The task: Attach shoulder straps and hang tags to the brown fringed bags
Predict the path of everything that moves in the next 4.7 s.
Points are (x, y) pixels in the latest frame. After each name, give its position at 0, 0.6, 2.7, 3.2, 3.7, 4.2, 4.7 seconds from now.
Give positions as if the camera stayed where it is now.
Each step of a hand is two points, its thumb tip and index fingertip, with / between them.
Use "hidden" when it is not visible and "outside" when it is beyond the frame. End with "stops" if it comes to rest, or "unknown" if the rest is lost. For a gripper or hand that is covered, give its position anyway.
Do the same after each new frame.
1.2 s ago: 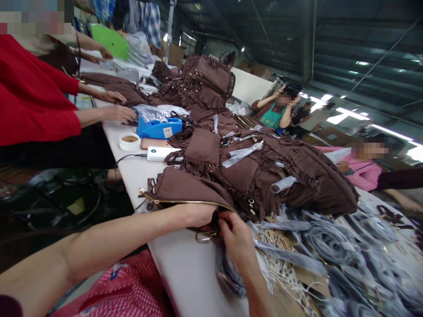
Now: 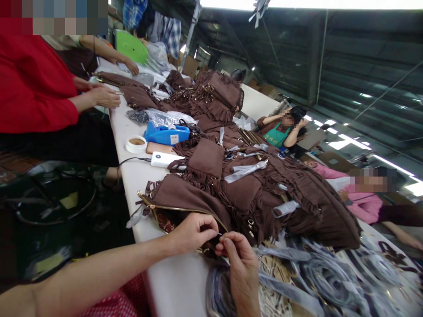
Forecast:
brown fringed bag: (188, 204) (188, 204) (198, 213) (187, 219) (188, 223) (192, 217) (187, 204)
left hand: (216, 234)/(217, 239) (215, 238)/(217, 243) (182, 221)/(184, 223) (135, 183)/(144, 189) (131, 208)/(133, 209) (141, 202)/(142, 204) (141, 186)/(140, 187)
right hand: (225, 239)/(223, 241) (222, 239)/(221, 241) (191, 220)/(194, 211) unknown

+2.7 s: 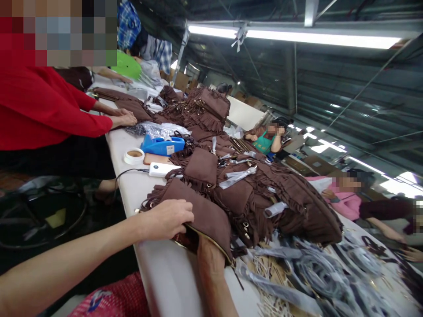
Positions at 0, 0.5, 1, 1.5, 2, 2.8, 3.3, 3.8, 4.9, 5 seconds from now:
brown fringed bag: (198, 218) (189, 226) (191, 229) (194, 223) (187, 211) (190, 213) (184, 209) stops
cardboard hang tag with string: hidden hidden hidden hidden hidden hidden hidden outside (342, 292) (344, 294)
left hand: (184, 227)/(186, 228) (139, 193)/(147, 198) (135, 218)/(137, 218) (146, 211)/(146, 212) (143, 196)/(143, 197) (219, 276)/(233, 272) (220, 263)/(227, 267) (223, 261)/(235, 269) (272, 305)/(273, 305) (269, 300)/(276, 298)

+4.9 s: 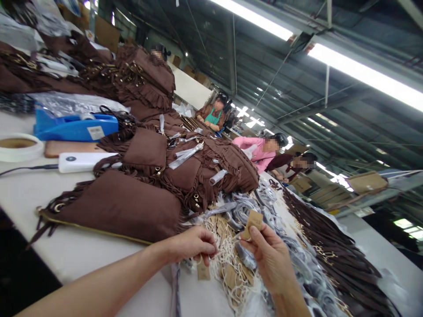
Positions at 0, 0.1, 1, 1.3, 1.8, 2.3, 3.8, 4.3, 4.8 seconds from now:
brown fringed bag: (116, 207) (116, 207) (116, 207) (116, 207) (127, 202) stops
cardboard hang tag with string: (253, 225) (254, 225) (252, 235) (217, 237) hidden hidden hidden hidden hidden
left hand: (213, 255)/(215, 254) (211, 252)/(216, 247) (206, 232)/(202, 234) (212, 239)/(209, 241) (181, 234)/(183, 244) (178, 238)/(184, 241) (171, 234)/(173, 241) (171, 236)/(169, 243) (179, 218)/(180, 222)
right hand: (250, 228)/(249, 226) (251, 229)/(249, 227) (247, 236)/(246, 234) (219, 231)/(216, 216) (195, 242)/(191, 248) (191, 241)/(187, 249) (178, 241)/(171, 245) (177, 243)/(172, 250) (187, 231)/(179, 232)

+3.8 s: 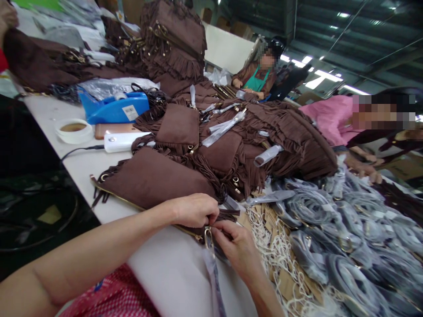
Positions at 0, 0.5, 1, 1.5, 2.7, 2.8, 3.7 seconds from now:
cardboard hang tag with string: hidden hidden hidden hidden (227, 235) (229, 236) (220, 223)
left hand: (206, 219)/(209, 228) (206, 223)/(204, 231) (215, 205)/(216, 211) (219, 221)/(217, 225) (222, 219)/(216, 218) (222, 218)/(215, 218) (218, 239)/(232, 225)
right hand: (215, 229)/(207, 231) (214, 230)/(207, 236) (225, 220)/(215, 219) (223, 219)/(218, 226) (235, 239)/(228, 236) (231, 248)/(222, 232) (226, 223)/(222, 218)

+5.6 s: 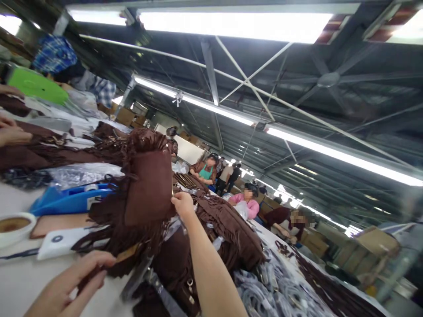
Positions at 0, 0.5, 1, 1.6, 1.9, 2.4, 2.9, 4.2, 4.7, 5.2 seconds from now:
brown fringed bag: (147, 189) (138, 207) stops
brown fringed bag: hidden (232, 218) (243, 221) (209, 293) outside outside outside outside outside outside
cardboard hang tag with string: (127, 254) (118, 249) stops
left hand: (109, 272)/(114, 268) (159, 263)/(170, 260) (157, 269)/(168, 267) (163, 270)/(173, 259) outside/(153, 270) (126, 305)/(148, 266) (152, 283)/(160, 277) outside unknown
right hand: (170, 197)/(174, 197) (234, 221)/(237, 219) (247, 210)/(245, 210) (217, 241)/(210, 241) (178, 276)/(176, 271) (145, 297)/(138, 278) (159, 296)/(155, 288) outside outside outside

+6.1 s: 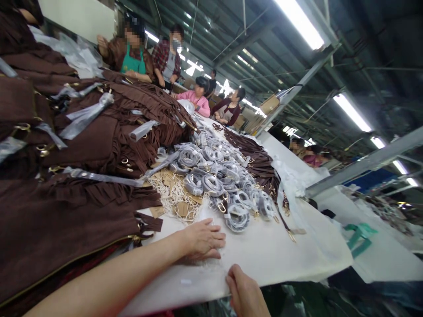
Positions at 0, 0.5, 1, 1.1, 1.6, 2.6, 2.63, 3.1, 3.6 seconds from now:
coiled plastic-wrapped shoulder strap: (213, 185) (213, 185) (213, 185) (213, 185) (212, 187) (212, 178) (205, 173) (147, 166) (122, 181)
left hand: (221, 261)/(226, 252) (226, 258)/(230, 245) (232, 237)/(230, 250) (234, 239)/(230, 251) (227, 243)/(226, 247) (199, 194)/(199, 167) (197, 192)/(195, 163) (137, 177)/(141, 158) (105, 199)/(117, 175)

